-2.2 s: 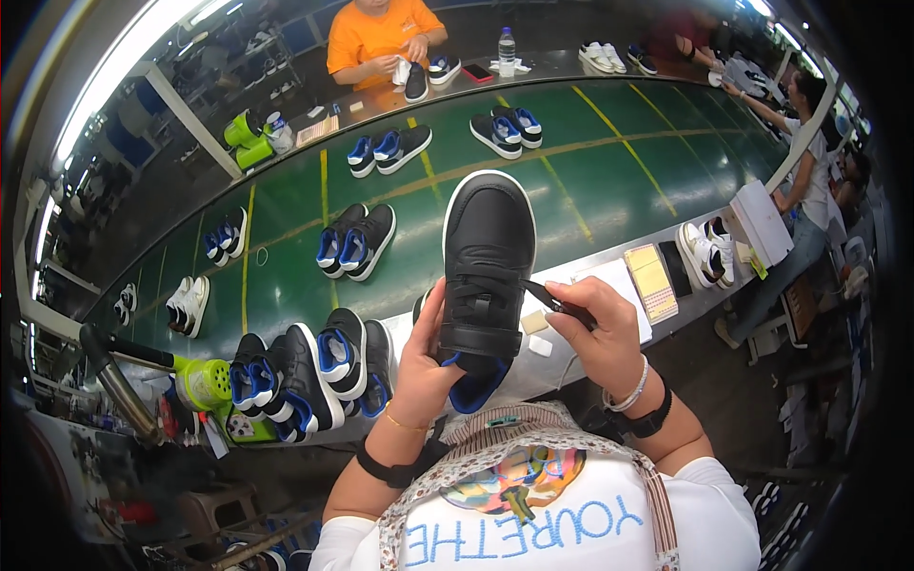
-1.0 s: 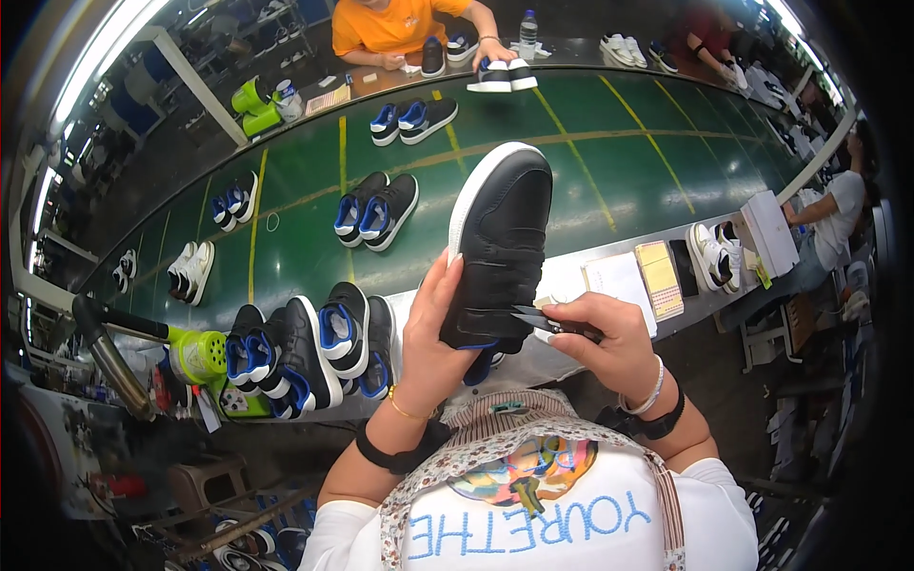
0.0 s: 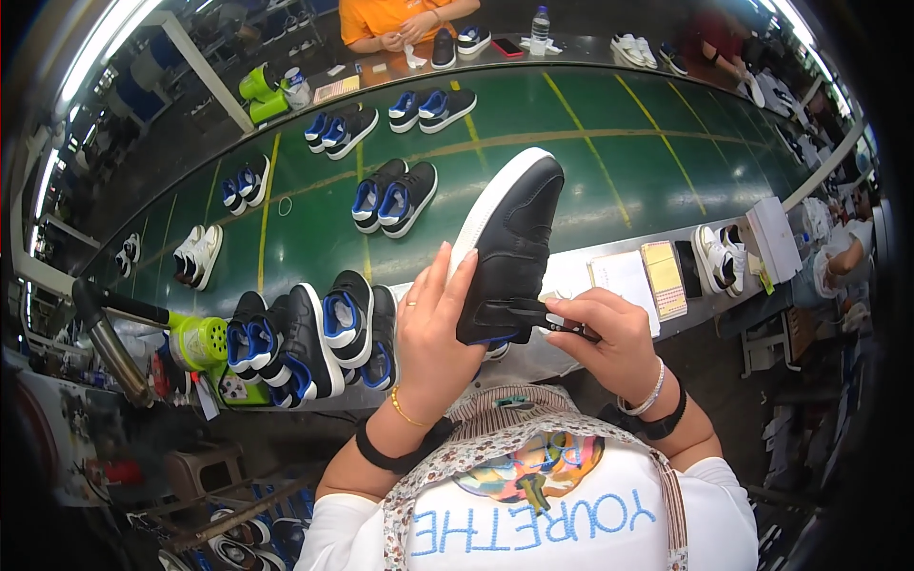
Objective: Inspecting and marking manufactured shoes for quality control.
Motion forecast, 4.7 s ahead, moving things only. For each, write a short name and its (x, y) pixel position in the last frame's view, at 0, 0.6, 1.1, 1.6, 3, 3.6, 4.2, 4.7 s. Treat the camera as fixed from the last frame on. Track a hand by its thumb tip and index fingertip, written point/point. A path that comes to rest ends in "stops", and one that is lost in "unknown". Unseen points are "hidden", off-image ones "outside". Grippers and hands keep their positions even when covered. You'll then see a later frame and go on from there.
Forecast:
black sneaker with blue lining: (507, 250) (489, 272) (487, 275) (495, 269) (507, 292) (479, 329) (480, 350) (525, 330)
black thread snips: (554, 321) (616, 254) (602, 266) (566, 277) (602, 310) stops
beige rubber cleaning block: (547, 303) (547, 303) (547, 303) (547, 303) (547, 303) (547, 303) (555, 295) (570, 277)
left hand: (488, 320)/(468, 254) (475, 315)/(475, 267) (471, 308)/(474, 272) (488, 315)/(472, 256) (515, 269)/(487, 230) (461, 270)/(436, 226) (453, 304)/(419, 257) (535, 307)/(495, 238)
right hand: (551, 340)/(554, 305) (614, 281)/(617, 252) (603, 290)/(600, 265) (559, 293)/(561, 295) (534, 359)/(545, 280) (573, 327)/(564, 314) (542, 297)/(540, 290) (563, 287)/(568, 253)

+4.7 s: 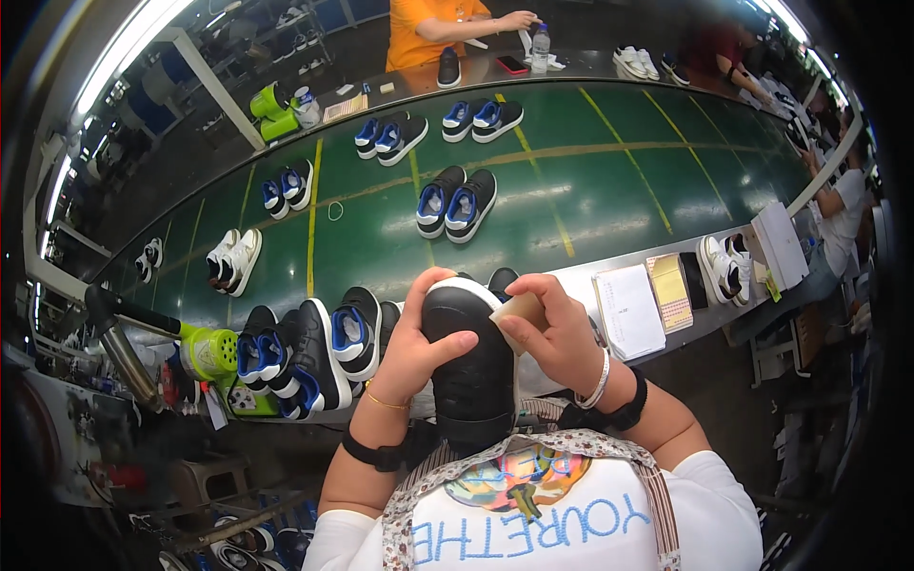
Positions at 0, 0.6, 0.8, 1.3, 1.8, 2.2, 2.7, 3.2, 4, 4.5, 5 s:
black sneaker with blue lining: (470, 360) (480, 374) (495, 380) (519, 368) (530, 360) (548, 374) (523, 365) (529, 343) (559, 286) (540, 305) (519, 312)
black sneaker with blue lining: (464, 302) (464, 302) (464, 302) (464, 302) (464, 302) (464, 302) (464, 302) (464, 302) (491, 272) (459, 312) (435, 330)
beige rubber cleaning block: (517, 311) (525, 323) (477, 282) (553, 302) (555, 266) hidden hidden hidden hidden hidden hidden
left hand: (477, 340)/(448, 272) (491, 360)/(468, 292) (510, 364)/(483, 292) (548, 375)/(512, 308) (556, 370)/(518, 322) (570, 380)/(534, 329) (552, 366)/(519, 319) (439, 257)/(463, 250) (472, 330)/(431, 260) (406, 324)/(478, 301) (388, 344)/(449, 310)
right hand: (505, 322)/(514, 287) (514, 337)/(521, 312) (463, 293)/(467, 270) (536, 319)/(535, 289) (539, 290)/(540, 259) (512, 328)/(511, 307) (549, 331)/(544, 317) (547, 368)/(510, 350) (607, 288)/(536, 279) (594, 303)/(508, 306) (573, 311)/(491, 317)

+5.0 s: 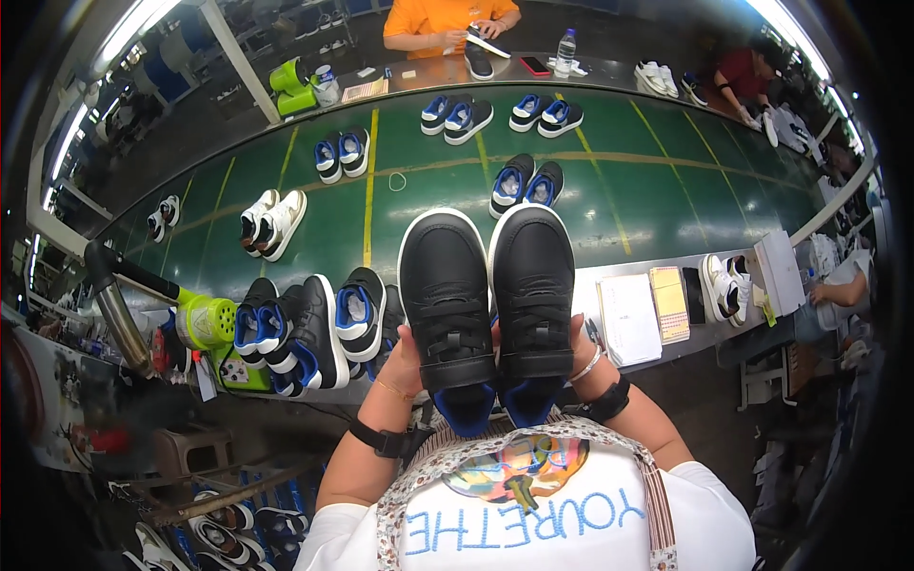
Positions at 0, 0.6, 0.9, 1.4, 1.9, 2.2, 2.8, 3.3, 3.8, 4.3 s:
black sneaker with blue lining: (533, 310) (528, 319) (516, 324) (502, 291) (495, 280) (487, 281) (482, 282) (529, 254) (511, 257) (505, 254)
black sneaker with blue lining: (448, 317) (437, 327) (423, 330) (422, 299) (419, 283) (410, 283) (396, 287) (315, 267) (302, 270) (299, 267)
left hand: (398, 327)/(462, 300) (391, 343)/(457, 308) (380, 346)/(449, 311) (390, 284)/(437, 275) (394, 279)/(438, 272) (388, 278)/(431, 272) (377, 280)/(423, 273) (329, 284)/(337, 278) (315, 288)/(327, 281) (320, 286)/(325, 280)
right hand: (586, 315)/(503, 312) (577, 332)/(492, 322) (568, 339)/(478, 321) (543, 267)/(483, 265) (531, 268)/(476, 268) (523, 267)/(471, 269) (521, 271)/(463, 270) (538, 271)/(535, 267) (518, 278)/(518, 273) (518, 279)/(511, 273)

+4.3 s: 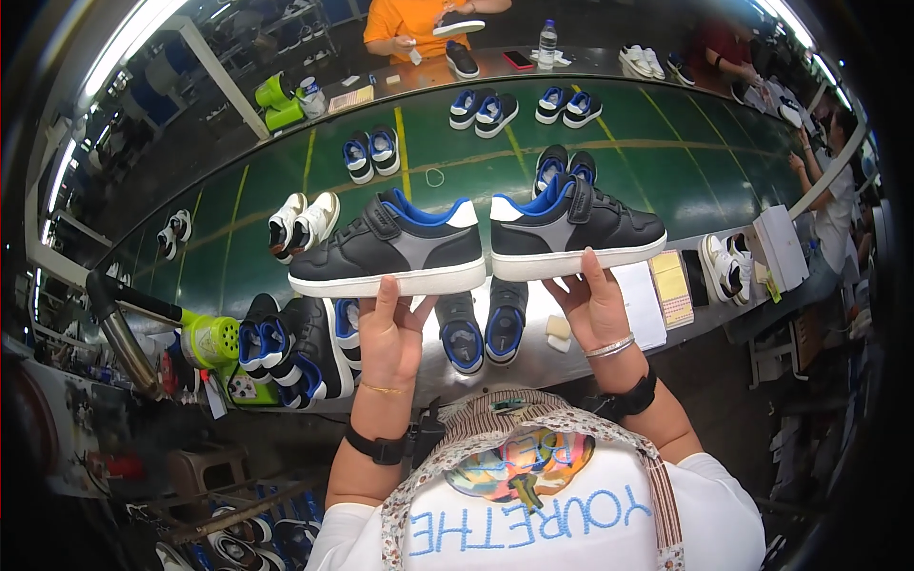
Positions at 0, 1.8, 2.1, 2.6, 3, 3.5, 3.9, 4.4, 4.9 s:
black sneaker with blue lining: (574, 233) (568, 240) (570, 241) (572, 239) (575, 257) (520, 296) (517, 300) (460, 280) (475, 295)
black sneaker with blue lining: (388, 250) (380, 254) (380, 254) (375, 258) (386, 290) (436, 310) (433, 322) (396, 299) (520, 242)
left hand: (388, 278)/(391, 272) (371, 287)/(388, 276) (372, 286)/(386, 279) (383, 288)/(386, 272) (347, 310)/(398, 271) (376, 310)/(462, 295) (374, 331)/(452, 301) (356, 302)/(418, 278) (367, 289)/(385, 278)
right hand: (591, 254)/(580, 251) (581, 266)/(574, 262) (579, 267)/(574, 262) (577, 269)/(575, 260) (619, 267)/(555, 247) (574, 282)/(493, 293) (561, 288)/(496, 294) (476, 392)/(455, 334) (596, 312)/(539, 271)

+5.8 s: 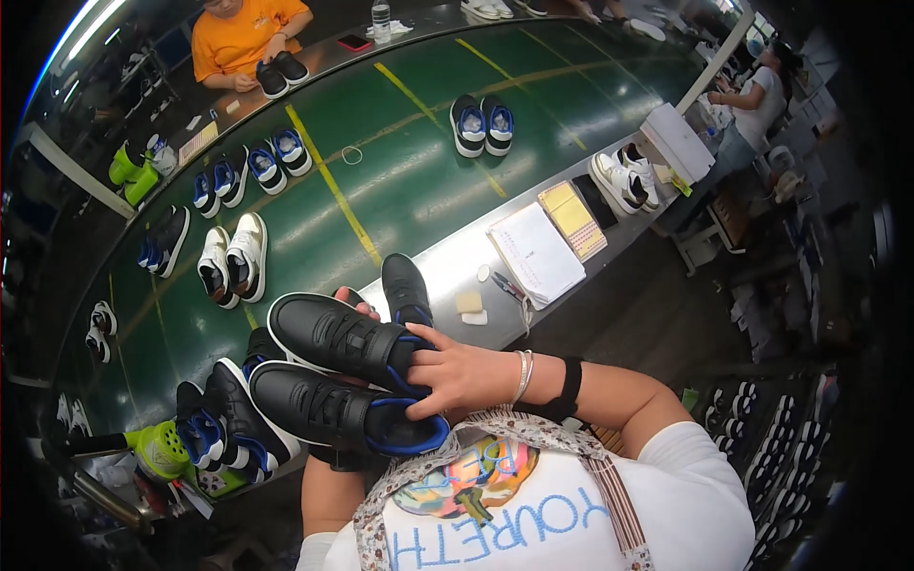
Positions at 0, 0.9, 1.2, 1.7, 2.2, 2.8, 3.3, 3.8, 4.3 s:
black sneaker with blue lining: (350, 340) (408, 368) (414, 366) (402, 383) (403, 384) (411, 375) (417, 292) (506, 301) (586, 381)
black sneaker with blue lining: (343, 411) (425, 439) (434, 437) (425, 454) (425, 457) (431, 447) (405, 358) (453, 333) (547, 360)
red pen: (561, 233) (559, 223) (559, 221) (549, 239) (545, 245) (554, 236) stops
left hand: (322, 323)/(345, 289) (356, 333)/(389, 315) (365, 326)/(402, 318) (359, 355)/(368, 321) (345, 351)/(382, 341) (353, 336)/(391, 328) (383, 264)/(399, 239) (547, 209)/(575, 213) (614, 357)/(626, 373)
right hand: (446, 414)/(418, 417) (547, 229)/(546, 223) (552, 218)/(545, 206) (524, 235)/(516, 240) (517, 249)/(520, 253) (527, 235)/(529, 236) (557, 274)/(547, 240) (484, 416)/(486, 378) (489, 434)/(520, 403)

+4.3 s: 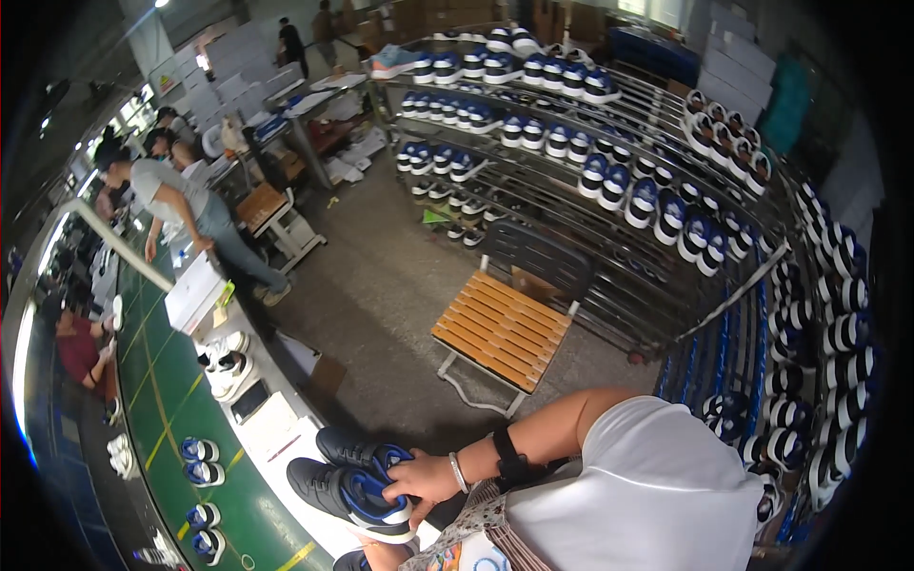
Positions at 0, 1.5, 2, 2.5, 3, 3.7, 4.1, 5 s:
pair of black sneakers: (201, 461) (201, 461) (201, 461) (201, 461) (201, 461) (188, 442) (232, 569) outside
left hand: (339, 433)/(355, 409) (519, 480)/(526, 479) (495, 473)/(496, 469) (465, 553)/(461, 548) (419, 562)/(416, 557) (365, 550)/(373, 547) outside outside
right hand: (420, 530)/(397, 502) (478, 196)/(485, 182) (525, 401)/(508, 412) (443, 496)/(438, 493) (263, 469)/(243, 464) (204, 454)/(198, 444) (274, 531)/(250, 537) outside

